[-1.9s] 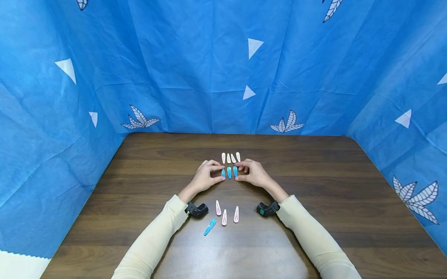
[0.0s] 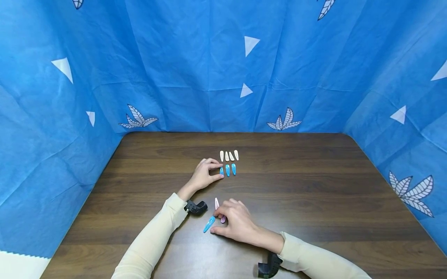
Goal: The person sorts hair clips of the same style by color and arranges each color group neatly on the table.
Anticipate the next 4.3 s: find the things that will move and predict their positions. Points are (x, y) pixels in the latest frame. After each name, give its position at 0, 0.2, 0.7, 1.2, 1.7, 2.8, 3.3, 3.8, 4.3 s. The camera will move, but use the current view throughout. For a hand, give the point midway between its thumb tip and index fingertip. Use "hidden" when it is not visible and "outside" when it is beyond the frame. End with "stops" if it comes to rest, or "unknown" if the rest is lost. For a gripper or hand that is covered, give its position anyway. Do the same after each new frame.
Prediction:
blue hair clip: (210, 224) (209, 225) (208, 228) (208, 227) (214, 225) (239, 162) (241, 163) (240, 166) (240, 167)
right hand: (211, 227) (209, 229) (205, 233) (205, 232) (212, 229) (238, 164) (240, 164) (239, 168) (239, 168)

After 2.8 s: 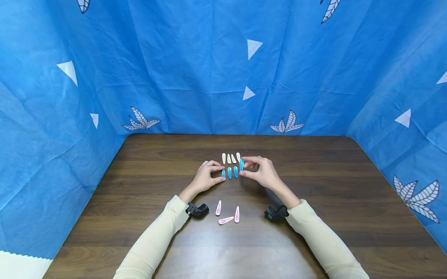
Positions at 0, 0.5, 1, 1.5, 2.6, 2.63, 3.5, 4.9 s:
pink hair clip: (219, 208) (219, 208) (219, 208) (219, 208) (219, 208) (219, 208) (219, 208) (219, 199)
pink hair clip: (237, 215) (237, 215) (237, 215) (237, 215) (237, 215) (237, 215) (237, 215) (241, 202)
left hand: (224, 174) (224, 174) (224, 174) (224, 173) (221, 175) (221, 177) (220, 208) (220, 202)
right hand: (240, 167) (242, 166) (241, 170) (241, 171) (240, 180) (240, 182) (237, 217) (239, 205)

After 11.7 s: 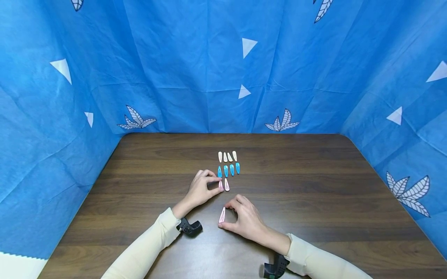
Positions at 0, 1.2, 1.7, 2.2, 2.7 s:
pink hair clip: (222, 215) (232, 198) (236, 181) stops
right hand: (221, 220) (230, 200) (235, 182) (232, 183) (231, 183)

